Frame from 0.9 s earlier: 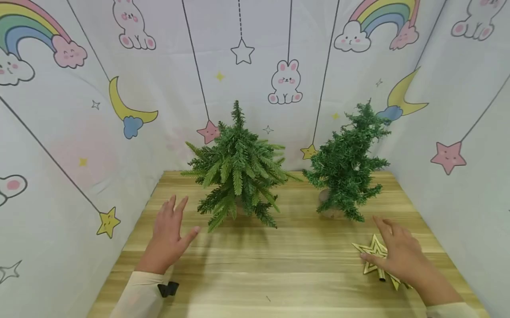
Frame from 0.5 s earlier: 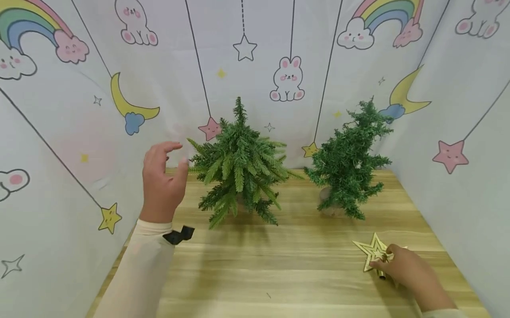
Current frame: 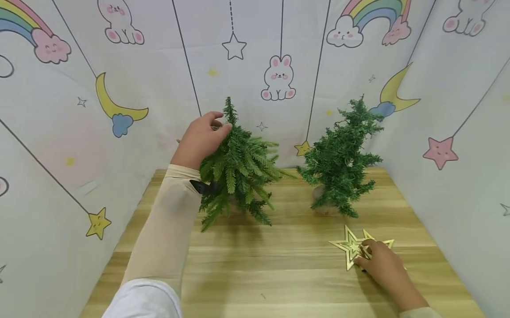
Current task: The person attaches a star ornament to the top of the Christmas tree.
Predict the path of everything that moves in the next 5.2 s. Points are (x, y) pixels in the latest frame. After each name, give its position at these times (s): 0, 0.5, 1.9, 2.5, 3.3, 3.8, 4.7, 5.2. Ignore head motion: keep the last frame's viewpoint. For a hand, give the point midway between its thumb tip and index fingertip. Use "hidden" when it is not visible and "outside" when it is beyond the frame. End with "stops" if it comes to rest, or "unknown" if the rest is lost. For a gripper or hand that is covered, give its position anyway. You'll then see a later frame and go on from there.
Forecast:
gold star tree topper: (351, 246) (349, 245) (291, 111) (235, 65) (227, 86) stops
left hand: (224, 119) (230, 129) (231, 130) (232, 133) (234, 133) (232, 132) (228, 126) (298, 130)
right hand: (353, 251) (353, 240) (294, 123) (238, 78) (232, 96) (233, 95) (303, 119) (376, 234)

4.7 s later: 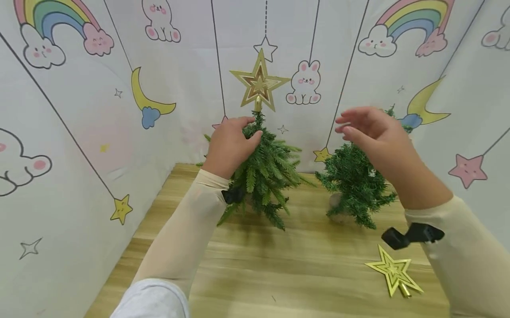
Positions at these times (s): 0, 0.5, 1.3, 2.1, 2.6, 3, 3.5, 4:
gold star tree topper: (394, 270) (394, 270) (393, 267) (481, 136) (421, 70) (402, 85) (401, 88) (405, 91)
left hand: (256, 127) (326, 135) (374, 139) (370, 147) stops
right hand: (334, 125) (395, 246) (392, 270) (456, 146) (408, 82) (393, 95) (389, 100) (392, 104)

